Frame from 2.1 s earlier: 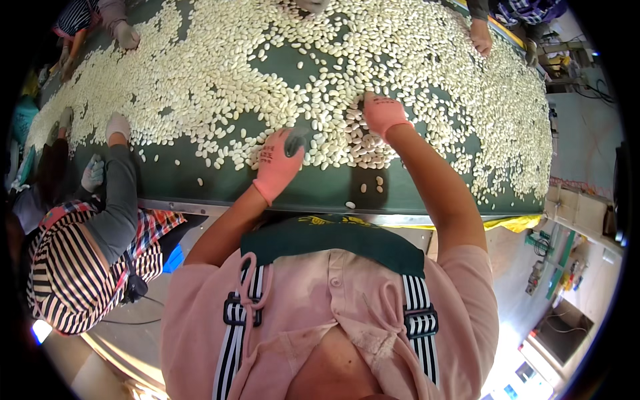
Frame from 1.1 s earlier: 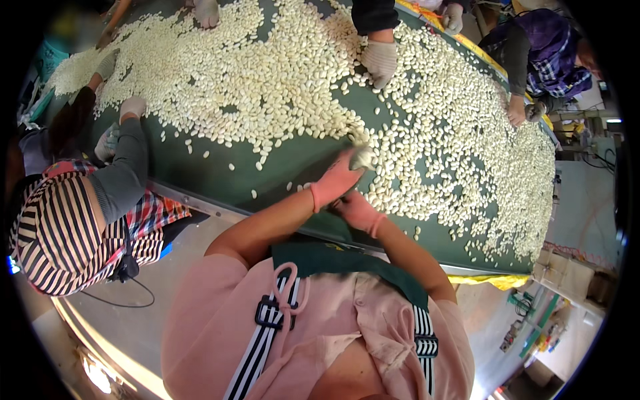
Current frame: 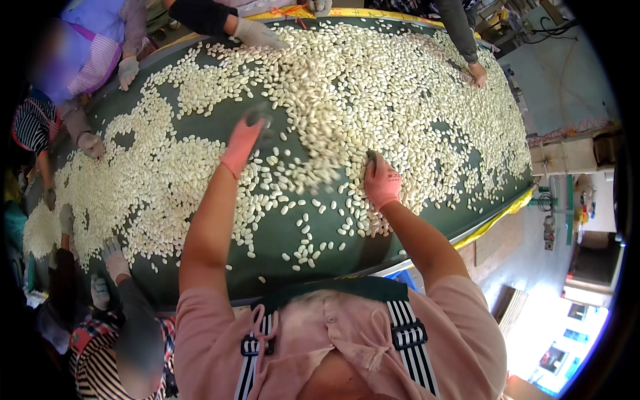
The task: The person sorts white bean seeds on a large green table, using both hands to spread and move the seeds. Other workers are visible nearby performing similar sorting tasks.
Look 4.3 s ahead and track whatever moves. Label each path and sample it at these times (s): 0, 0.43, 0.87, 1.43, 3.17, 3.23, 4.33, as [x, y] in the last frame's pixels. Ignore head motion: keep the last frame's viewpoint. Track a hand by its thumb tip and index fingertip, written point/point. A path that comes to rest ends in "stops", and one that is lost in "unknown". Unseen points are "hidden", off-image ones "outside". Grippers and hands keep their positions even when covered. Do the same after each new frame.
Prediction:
spread of white beans: [320, 135] [317, 133] [290, 165] [268, 187] [152, 158] [156, 151] [197, 180]
left hand: [264, 118]/[262, 110] [240, 159]/[216, 142] [287, 232]/[276, 206] [183, 231]/[178, 220] [165, 184]/[149, 176] [176, 180]/[165, 169] [113, 188]/[103, 183]
right hand: [372, 162]/[372, 153] [372, 160]/[373, 152] [344, 139]/[347, 136] [332, 140]/[335, 138] [255, 195]/[258, 181] [256, 197]/[257, 182] [253, 200]/[257, 187]

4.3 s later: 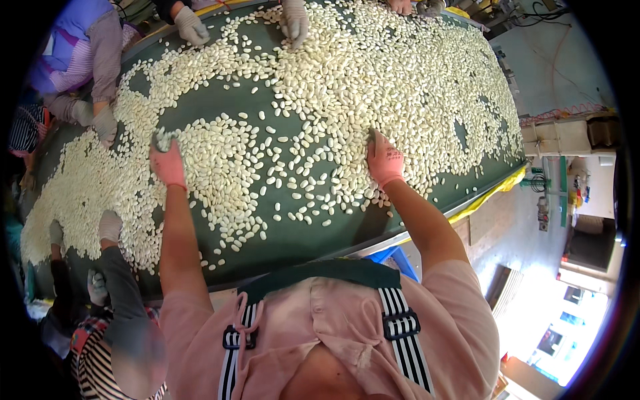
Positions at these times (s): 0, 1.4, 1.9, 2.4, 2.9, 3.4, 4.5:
spread of white beans: [315, 120] [258, 166] [216, 135] [232, 143] [225, 146] [200, 162] [177, 189]
left hand: [175, 138]/[158, 133] [212, 191]/[206, 178] [148, 206]/[132, 201] [123, 146]/[113, 143] [140, 164]/[140, 154] [141, 177]/[144, 165] [129, 250]/[125, 244]
right hand: [373, 142]/[373, 132] [261, 250]/[254, 243] [283, 147]/[288, 139] [298, 140]/[293, 150] [301, 114]/[306, 117] [277, 148]/[265, 148] [190, 174]/[198, 165]

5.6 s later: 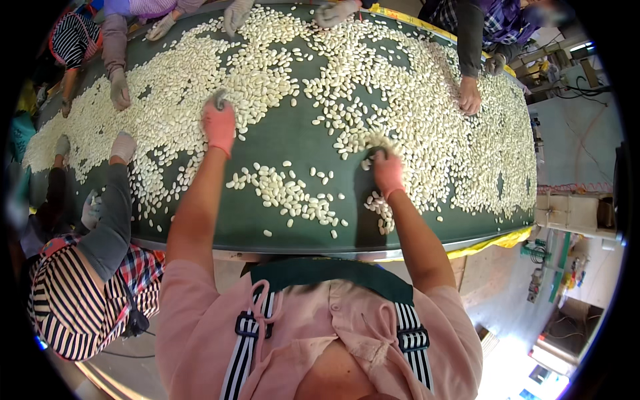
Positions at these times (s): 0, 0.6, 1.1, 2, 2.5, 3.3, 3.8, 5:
spread of white beans: [330, 105] [319, 110] [311, 122] [306, 147] [309, 131] [370, 128] [304, 113] [191, 87]
handful of picked beans: hidden hidden [364, 152] [374, 305] hidden hidden hidden hidden
left hand: [229, 101]/[223, 93] [252, 94]/[254, 88] [227, 118]/[223, 108] [231, 162]/[229, 143] [169, 199]/[170, 188] [225, 187]/[225, 173] [190, 213]/[185, 205] [170, 135]/[170, 124]
right hand: [374, 152]/[371, 152] [359, 89]/[365, 91] [373, 135]/[362, 141] [389, 296]/[383, 302] [406, 270]/[407, 267] [439, 161]/[438, 158] [448, 158]/[445, 162] [254, 168]/[259, 160]

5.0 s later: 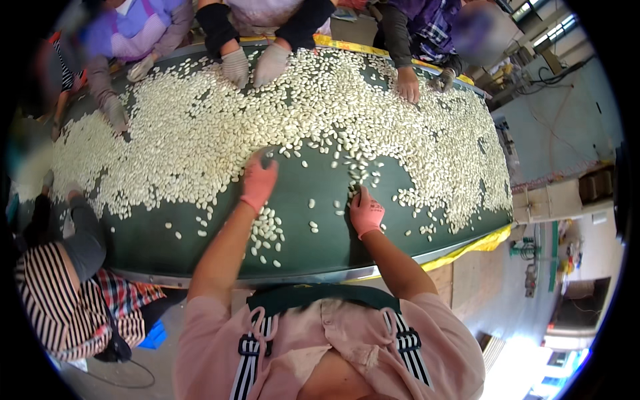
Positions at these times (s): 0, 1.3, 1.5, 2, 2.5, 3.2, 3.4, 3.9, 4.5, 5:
spread of white beans: [295, 115] [305, 155] [292, 175] [188, 175] [162, 142] [210, 129] [228, 141] [217, 171] [139, 188] [114, 172]
left hand: [272, 162]/[266, 150] [291, 188]/[284, 159] [264, 199]/[261, 174] [222, 217]/[215, 197] [171, 168]/[169, 159] [149, 127]/[135, 125] [189, 122]/[181, 106] [195, 216]/[197, 192] [159, 227]/[157, 210] [134, 187]/[136, 173]
right hand: [358, 196]/[360, 188] [368, 195]/[372, 190] [377, 199]/[374, 200] [339, 182]/[341, 174] [255, 214]/[253, 206] [276, 187]/[278, 181] [275, 187]/[279, 181] [279, 188]/[283, 181] [234, 191]/[238, 181] [158, 231]/[160, 225]

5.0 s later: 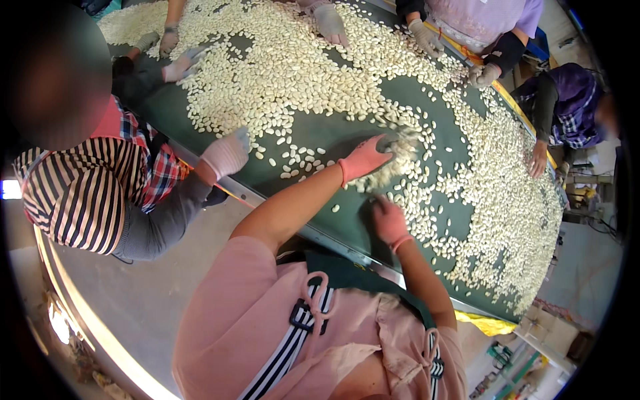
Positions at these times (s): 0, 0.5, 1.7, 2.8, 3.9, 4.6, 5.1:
spread of white beans: [355, 105] [365, 86] [375, 135] [268, 89] [294, 79] [327, 91] [312, 90]
left hand: [390, 150]/[388, 131] [377, 92]/[373, 80] [336, 141]/[343, 109] [258, 104]/[253, 95] [279, 73]/[280, 70] [268, 16]/[268, 25] [308, 50]/[310, 43]
right hand: [380, 206]/[378, 197] [429, 191]/[432, 184] [428, 189]/[433, 187] [355, 140]/[356, 133] [353, 219]/[360, 212] [331, 209]/[338, 205] [310, 203]/[318, 197]

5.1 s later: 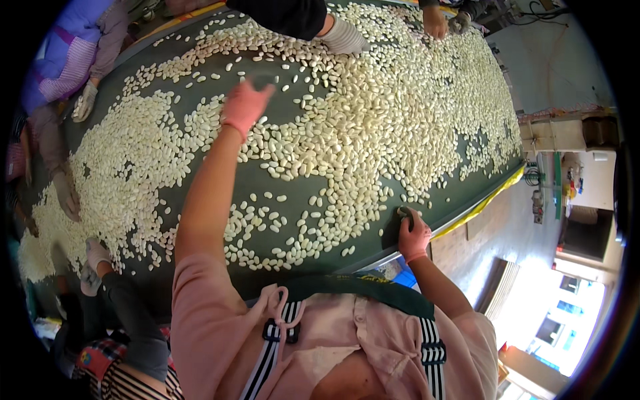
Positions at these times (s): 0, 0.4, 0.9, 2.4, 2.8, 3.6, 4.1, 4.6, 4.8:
spread of white beans: [315, 130] [313, 137] [336, 139] [175, 205] [166, 176] [201, 147] [217, 172] [195, 186] [184, 194]
left hand: [274, 93]/[258, 83] [301, 123]/[272, 100] [320, 161]/[311, 127] [203, 238]/[179, 233] [146, 208]/[129, 207] [156, 137]/[153, 123] [124, 185]/[108, 174] [194, 241]/[180, 215] [157, 238]/[142, 221]
right hand: [408, 218]/[406, 208] [399, 218]/[397, 209] [379, 224]/[378, 215] [256, 229]/[256, 229] [284, 170]/[282, 154] [284, 176]/[282, 161] [286, 175]/[283, 161] [245, 202]/[249, 192] [245, 177]/[251, 169]

